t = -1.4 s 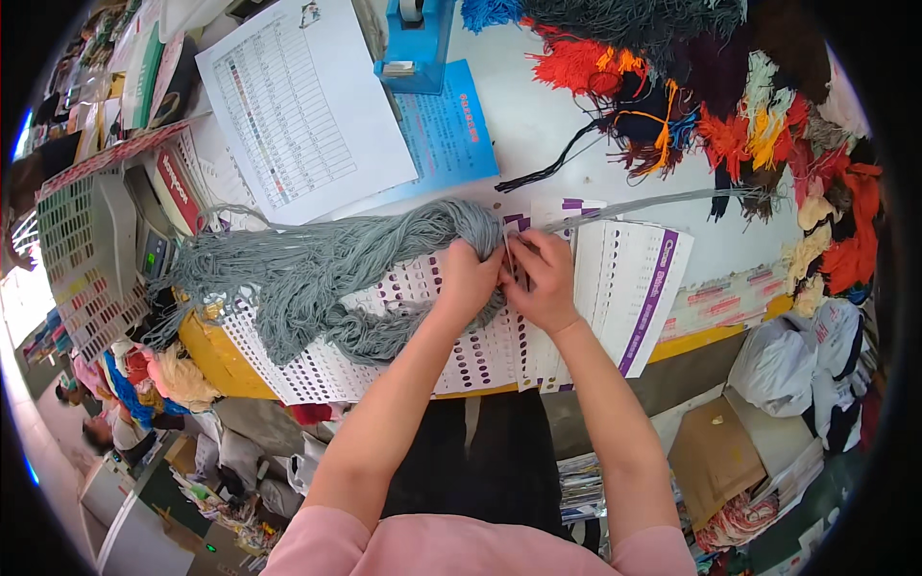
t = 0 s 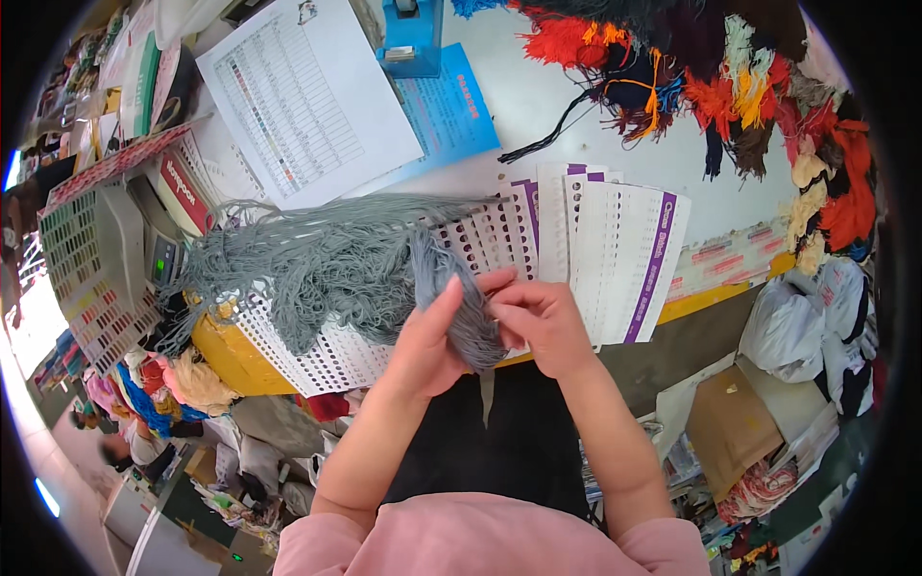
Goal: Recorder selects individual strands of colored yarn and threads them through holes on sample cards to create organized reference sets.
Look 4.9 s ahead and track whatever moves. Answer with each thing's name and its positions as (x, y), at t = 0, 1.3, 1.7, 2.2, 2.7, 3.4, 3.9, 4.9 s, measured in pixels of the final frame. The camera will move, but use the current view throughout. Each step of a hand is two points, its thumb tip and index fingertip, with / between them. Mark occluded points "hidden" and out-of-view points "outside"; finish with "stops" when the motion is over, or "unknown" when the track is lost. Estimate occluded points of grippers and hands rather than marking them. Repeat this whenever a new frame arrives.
gray yarn bundle: (439, 281) (440, 294) (297, 299) (455, 221) (463, 209) (460, 202) (465, 199) (291, 265)
gray yarn strand: hidden (499, 305) (544, 248) (677, 173) (670, 174) (660, 173) (660, 172) (399, 212)
white and purple punched sample cards: (555, 256) (555, 256) (555, 256) (555, 256) (580, 263) (567, 263) (567, 262) (557, 255)
left hand: (455, 278)/(503, 278) (482, 308)/(504, 293) (266, 324)/(265, 319) (517, 218)/(523, 210) (521, 223)/(518, 222) (522, 212)/(520, 218) (520, 208)/(522, 216) (223, 261)/(239, 245)
right hand: (500, 307)/(491, 312) (521, 327)/(513, 323) (766, 236)/(762, 243) (572, 209)/(576, 203) (565, 214)/(567, 196) (538, 237)/(542, 204) (532, 242)/(536, 203) (521, 218)/(528, 178)

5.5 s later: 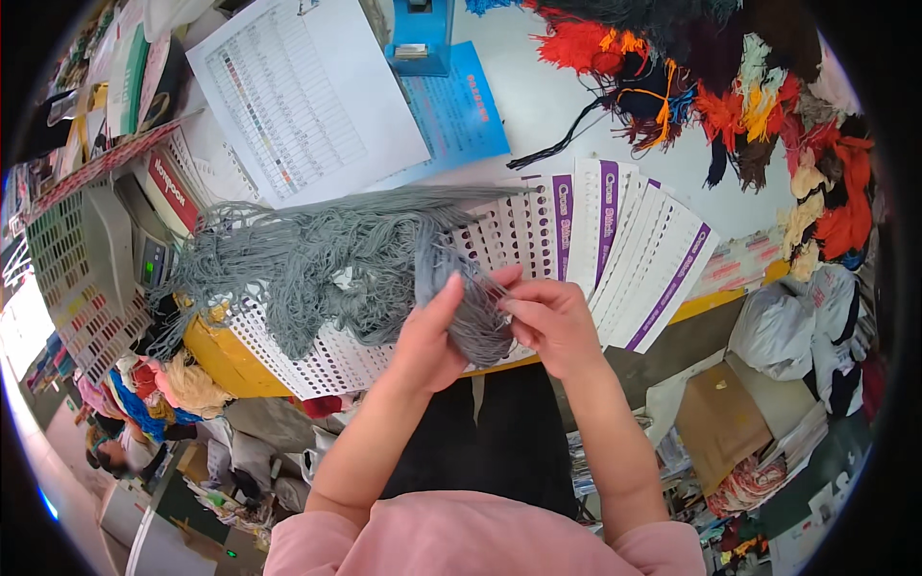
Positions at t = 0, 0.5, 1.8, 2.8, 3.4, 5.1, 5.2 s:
gray yarn bundle: (447, 281) (437, 277) (372, 312) (486, 203) (480, 204) (503, 268) (503, 268)
gray yarn strand: hidden (496, 295) hidden (701, 183) (682, 186) hidden hidden
white and purple punched sample cards: (555, 252) (555, 252) (555, 252) (587, 267) (588, 266) (642, 249) (642, 249)
left hand: (458, 275)/(510, 275) (483, 297)/(512, 286) (349, 318)/(366, 311) (552, 214)/(544, 223) (522, 212)/(526, 216) (545, 287)/(565, 279) (546, 289)/(566, 280)
right hand: (506, 307)/(498, 308) (525, 317)/(512, 320) (763, 212)/(758, 202) (578, 228)/(587, 210) (553, 235)/(559, 205) (591, 303)/(580, 305) (590, 302)/(578, 305)

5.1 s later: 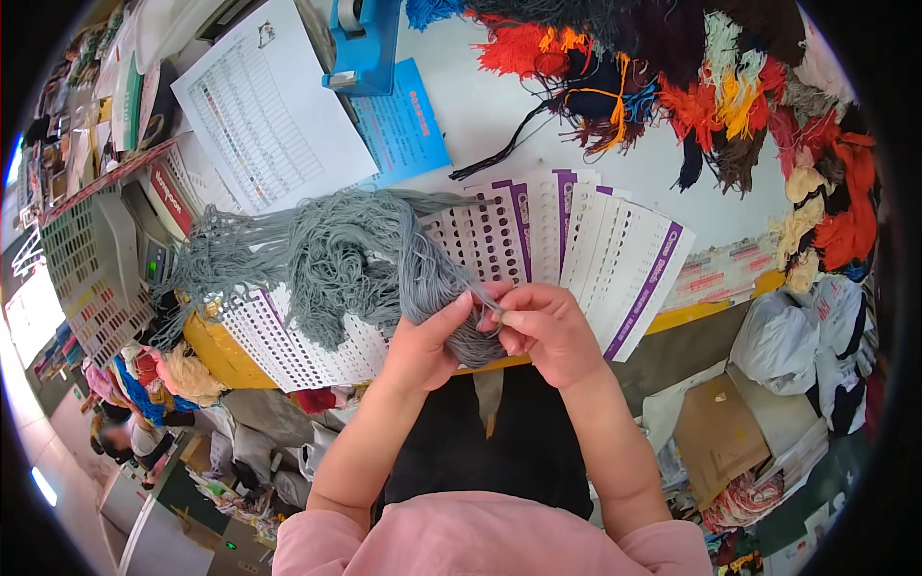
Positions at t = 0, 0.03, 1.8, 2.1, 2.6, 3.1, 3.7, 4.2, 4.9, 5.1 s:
gray yarn bundle: (425, 276) (425, 277) (298, 294) (436, 199) (440, 197) (427, 205) (286, 284) (462, 287) (469, 296) (470, 294)
gray yarn strand: (487, 300) (487, 300) hidden (667, 173) (653, 169) (643, 179) (389, 206) hidden hidden hidden
white and purple punched sample cards: (536, 252) (536, 252) (536, 252) (568, 263) (569, 255) (571, 258) (565, 276) (576, 278) stops
left hand: (464, 296)/(492, 288) (465, 298)/(492, 289) (327, 289)/(348, 286) (514, 209)/(514, 206) (509, 214)/(507, 217) (464, 223)/(477, 210) (205, 308)/(228, 288) (475, 295)/(531, 296) (516, 320)/(536, 304) (517, 316)/(540, 301)
right hand: (513, 312)/(501, 314) (512, 312)/(498, 314) (710, 220)/(701, 209) (549, 221)/(561, 211) (520, 236)/(531, 200) (532, 226)/(532, 209) (514, 228)/(526, 189) (527, 326)/(514, 322) (553, 341)/(537, 342) (553, 338)/(544, 338)

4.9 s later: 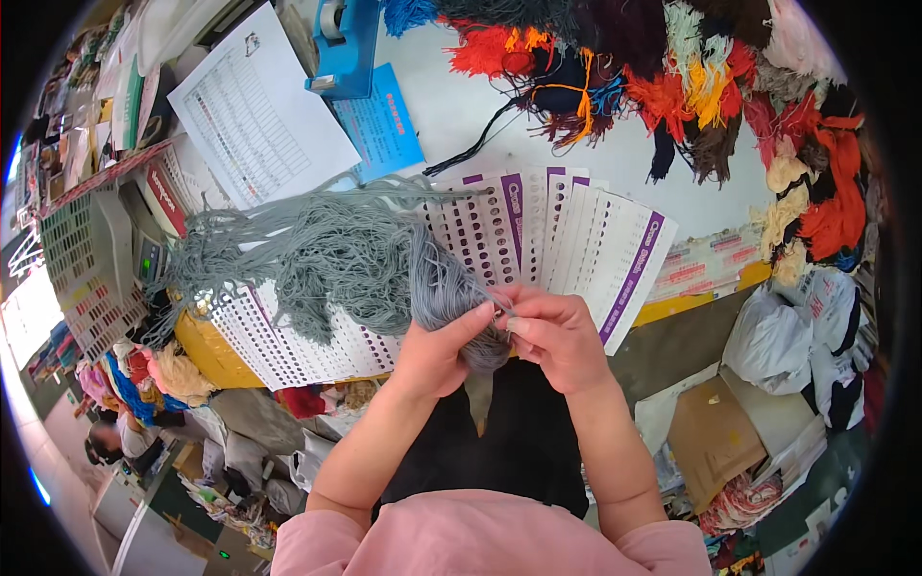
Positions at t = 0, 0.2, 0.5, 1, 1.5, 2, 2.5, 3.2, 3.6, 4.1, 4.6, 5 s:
gray yarn bundle: (436, 281) (437, 279) (436, 273) (323, 290) (422, 205) (439, 189) (439, 192) (435, 199) (278, 263) (442, 247) (452, 258) (447, 258)
gray yarn strand: (493, 297) (494, 294) (498, 297) (547, 250) (661, 171) (652, 172) (646, 174) (621, 173) (363, 213) hidden hidden hidden
white and purple punched sample cards: (530, 252) (530, 252) (530, 252) (530, 252) (554, 251) (560, 243) (552, 245) (552, 244) (549, 257) (559, 236) stops
left hand: (482, 303)/(503, 289) (482, 299)/(506, 286) (481, 287)/(501, 278) (265, 317)/(261, 315) (495, 215)/(500, 210) (515, 211)/(506, 220) (503, 211)/(496, 225) (490, 219)/(500, 209) (207, 245)/(219, 236) (454, 254)/(499, 258) (499, 282)/(509, 275) (497, 281)/(506, 280)
right hand: (519, 324)/(503, 325) (520, 321)/(511, 321) (520, 309)/(515, 314) (729, 231)/(724, 233) (561, 211)/(564, 205) (541, 227)/(544, 219) (525, 225)/(530, 195) (526, 218)/(524, 201) (497, 221)/(508, 186) (504, 278)/(500, 280) (538, 292)/(523, 295) (532, 286)/(511, 289)

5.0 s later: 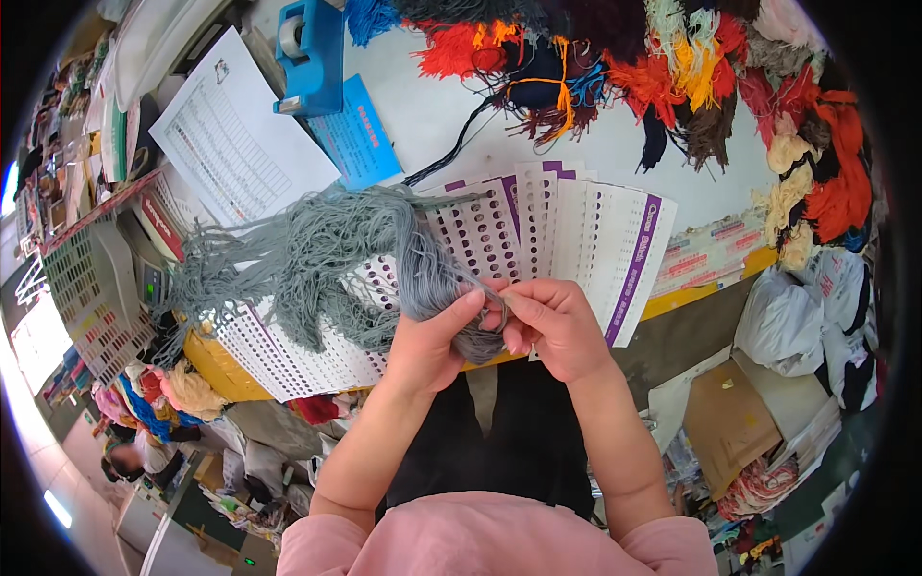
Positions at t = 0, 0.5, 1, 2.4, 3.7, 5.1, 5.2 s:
gray yarn bundle: (425, 274) (382, 251) (328, 296) (427, 200) (441, 267) (423, 225) (433, 222)
gray yarn strand: (488, 292) (517, 266) (702, 163) (626, 159) hidden hidden hidden
white and purple punched sample cards: (529, 248) (529, 248) (529, 248) (543, 247) (548, 255) stops
left hand: (477, 294)/(487, 292) (358, 278)/(360, 293) (373, 283)/(385, 291) (497, 199)/(497, 203) (462, 272)/(511, 271) (486, 236)/(498, 237) (496, 227)/(505, 226)
right hand: (514, 298)/(493, 301) (596, 290)/(595, 294) (657, 198)/(656, 190) (510, 231)/(511, 197) (500, 293)/(493, 297) (583, 209)/(585, 206) (576, 209)/(579, 205)

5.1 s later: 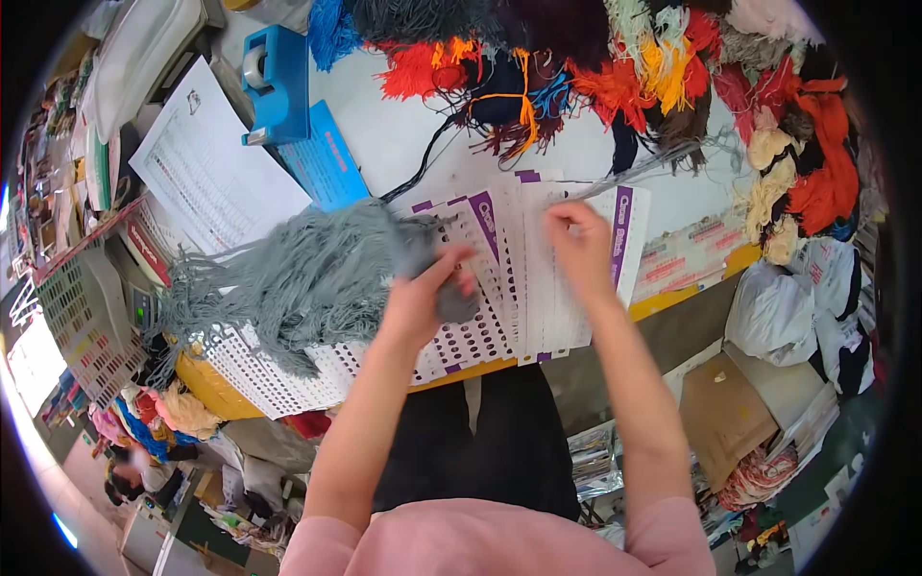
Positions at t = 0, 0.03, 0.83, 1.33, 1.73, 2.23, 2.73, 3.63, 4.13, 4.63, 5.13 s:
gray yarn bundle: (389, 248) (398, 243) (408, 215) (409, 227) (261, 309) (380, 285) (374, 278) (389, 287) (271, 348) (423, 219) (420, 213)
gray yarn strand: (641, 168) (634, 168) (604, 161) (588, 168) (371, 221) hidden hidden hidden hidden hidden hidden
gray yarn strand: hidden hidden hidden hidden hidden hidden (426, 278) (472, 309) (564, 214) (625, 147) (616, 150)
white and purple punched sample cards: (511, 281) (511, 281) (521, 264) (523, 266) (515, 267) (513, 260) (513, 260) (513, 260) (513, 260) (533, 268) (540, 265)
left hand: (451, 255)/(464, 254) (460, 245)/(470, 243) (468, 215)/(473, 224) (459, 237)/(458, 227) (218, 325)/(237, 308) (393, 277)/(448, 276) (399, 282)/(441, 283) (431, 293)/(441, 296) (280, 368)/(296, 349) (498, 212)/(494, 216) (485, 208)/(488, 206)
right hand: (549, 221)/(550, 217) (541, 221)/(544, 216) (487, 242)/(482, 211) (494, 230)/(489, 211) (485, 233)/(487, 197) (448, 303)/(440, 308) (447, 313)/(443, 309) (501, 311)/(499, 315) (750, 175)/(744, 162) (535, 234)/(539, 221) (502, 243)/(498, 208)

